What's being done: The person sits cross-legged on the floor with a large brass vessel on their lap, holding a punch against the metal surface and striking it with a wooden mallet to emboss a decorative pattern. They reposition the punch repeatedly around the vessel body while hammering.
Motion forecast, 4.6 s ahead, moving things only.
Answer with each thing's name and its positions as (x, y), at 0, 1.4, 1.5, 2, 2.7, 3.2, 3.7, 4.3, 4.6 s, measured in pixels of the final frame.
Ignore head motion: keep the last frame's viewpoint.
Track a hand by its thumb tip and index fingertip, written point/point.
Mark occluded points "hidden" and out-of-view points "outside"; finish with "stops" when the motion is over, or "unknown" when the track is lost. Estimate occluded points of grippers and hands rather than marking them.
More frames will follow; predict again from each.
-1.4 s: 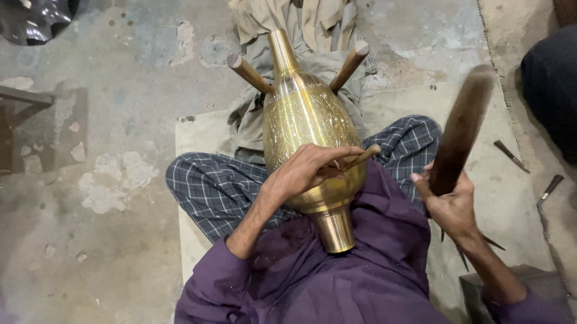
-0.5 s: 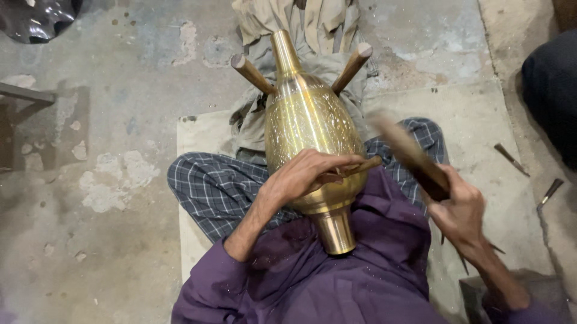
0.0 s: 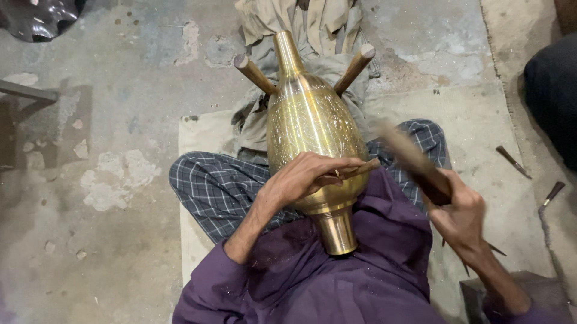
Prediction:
wooden mallet stick: (417, 165) (398, 175) (420, 169) (420, 171) (401, 171) (418, 176) (407, 175) (414, 173) (451, 173)
metal punch: (362, 169) (353, 177) (357, 177) (354, 179) (353, 183) (348, 178) (351, 183) stops
left hand: (343, 184)/(365, 159) (332, 184)/(358, 166) (334, 187)/(359, 167) (329, 190)/(354, 170) (329, 188)/(354, 173) (332, 189)/(350, 167) (329, 191)/(351, 174) (327, 192)/(350, 173) (324, 194)/(349, 173)

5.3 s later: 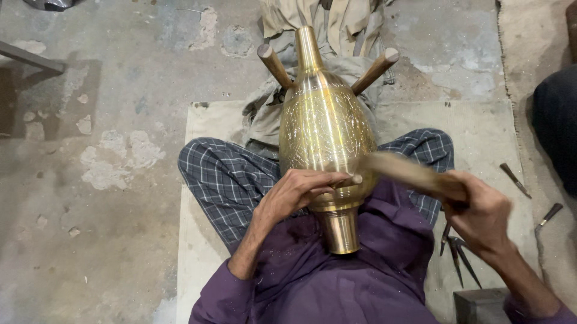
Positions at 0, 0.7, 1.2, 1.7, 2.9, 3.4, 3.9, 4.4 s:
wooden mallet stick: (419, 177) (410, 174) (410, 144) (423, 127) (374, 75) (380, 84) (380, 81) (386, 81)
metal punch: (345, 182) (326, 179) (302, 147) (307, 142) (309, 146) (307, 149) (306, 151) (306, 153)
left hand: (327, 193)/(347, 174) (326, 188)/(327, 174) (313, 161)/(288, 130) (318, 157)/(302, 130) (320, 161)/(304, 137) (321, 163)/(302, 141) (322, 166)/(299, 142) (323, 167)/(303, 147)
right hand: (439, 192)/(447, 173) (464, 184)/(453, 159) (443, 174)/(422, 129) (438, 136)/(400, 109) (416, 92)/(380, 50) (400, 86)/(357, 61) (386, 79)/(342, 68) (384, 84)/(345, 76)

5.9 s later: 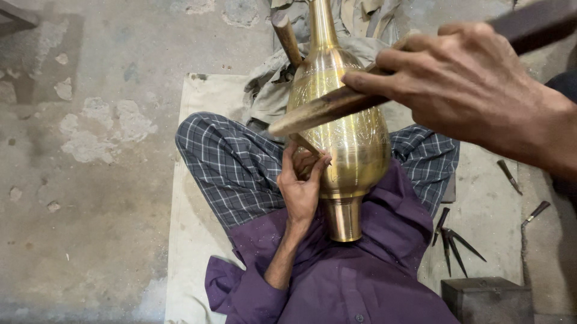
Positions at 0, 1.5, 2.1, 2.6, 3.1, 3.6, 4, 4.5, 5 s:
wooden mallet stick: (415, 76) (412, 88) (413, 102) (430, 111) (426, 119) (428, 122) (430, 130) (434, 126) (429, 128)
metal punch: (307, 147) (308, 153) (309, 149) (333, 144) (340, 143) (338, 145) (338, 148) (336, 154) (332, 156)
left hand: (322, 158)/(300, 137) (326, 163)/(302, 145) (324, 162)/(306, 144) (333, 162)/(331, 131) (334, 163)/(338, 134) (332, 165)/(336, 136) (331, 167)/(333, 139) (329, 171)/(332, 143) (326, 171)/(328, 146)
right hand: (401, 75)/(345, 71) (395, 92)/(350, 83) (418, 100)/(372, 86) (446, 131)/(425, 92) (439, 131)/(425, 96) (433, 132)/(420, 98) (442, 138)/(412, 114) (433, 137)/(428, 115) (438, 141)/(411, 109)

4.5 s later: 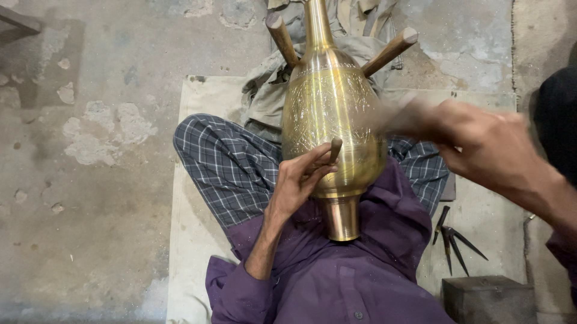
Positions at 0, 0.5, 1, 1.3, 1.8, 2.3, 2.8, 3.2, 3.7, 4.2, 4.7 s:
wooden mallet stick: (433, 124) (427, 126) (433, 128) (433, 145) (501, 167) (469, 158) (428, 162) (421, 155) (408, 154) (425, 141) (444, 130)
metal punch: (334, 153) (331, 156) (323, 156) (324, 165) (186, 166) (272, 122) (357, 123) (361, 123) (366, 125) stops
left hand: (328, 171)/(330, 143) (325, 171)/(326, 145) (325, 171)/(319, 147) (327, 175)/(325, 160) (201, 176)/(185, 161) (288, 141)/(267, 106) (353, 145)/(357, 110) (355, 145)/(362, 113) (357, 147)/(369, 113) stops
right hand: (432, 135)/(427, 113) (437, 139)/(410, 107) (441, 146)/(412, 113) (449, 145)/(418, 127) (434, 182)/(454, 171) (411, 180)/(418, 175) (413, 190)/(424, 170) (410, 186)/(427, 159) (414, 186)/(420, 149) (432, 174)/(443, 137) (445, 171)/(461, 128)

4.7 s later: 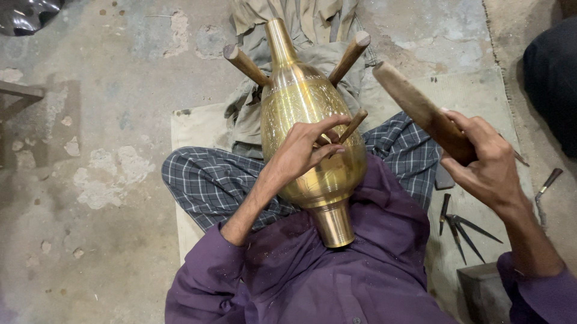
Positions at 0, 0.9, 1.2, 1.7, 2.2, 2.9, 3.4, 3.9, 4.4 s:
wooden mallet stick: (430, 117) (436, 114) (435, 119) (433, 123) (440, 119) (443, 127) (419, 151) stops
metal punch: (352, 129) (351, 133) (351, 133) (353, 132) (354, 136) (355, 140) (359, 142) (358, 146) (360, 149)
left hand: (343, 150)/(350, 118) (345, 152)/(353, 119) (342, 153)/(350, 120) (344, 154)/(352, 122) (344, 155)/(353, 123) (344, 158)/(356, 127) (344, 162)/(359, 131) (343, 165)/(362, 134) (344, 165)/(362, 137)
right hand: (441, 158)/(446, 112) (436, 155)/(445, 106) (447, 150)/(453, 105) (435, 158)/(442, 111) (436, 163)/(446, 115) (431, 171)/(437, 134) (430, 181)/(433, 137) (434, 178)/(435, 142) (437, 182)/(440, 148)

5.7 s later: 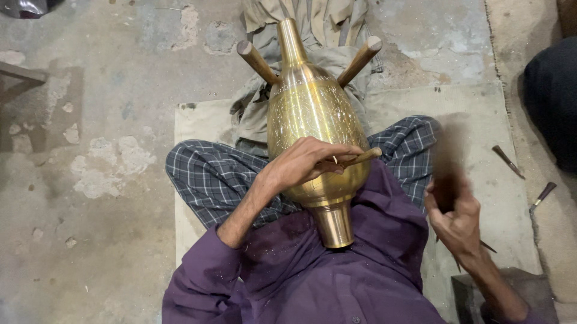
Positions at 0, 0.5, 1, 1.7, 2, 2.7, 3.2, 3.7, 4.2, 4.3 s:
wooden mallet stick: (448, 169) (453, 163) (450, 170) (444, 177) (422, 177) (415, 173) (424, 173) (426, 166) (459, 168) (449, 158)
metal punch: (362, 157) (360, 160) (360, 161) (356, 167) (354, 170) (350, 168) (344, 167) (332, 159) (320, 126) (328, 129)
left hand: (342, 171)/(361, 148) (338, 172)/(359, 150) (338, 174)/(359, 153) (333, 176)/(355, 158) (332, 178)/(353, 159) (328, 180)/(349, 159) (328, 178)/(344, 156) (319, 172)/(328, 150) (324, 152)/(317, 117) (329, 153)/(326, 118)
right hand: (429, 193)/(432, 170) (433, 190)/(450, 161) (429, 190)/(451, 160) (432, 193)/(453, 161) (429, 200)/(432, 168) (432, 196)/(430, 168) (436, 179)/(430, 154) (438, 183)/(427, 150) (402, 187)/(410, 175) (397, 185)/(403, 175)

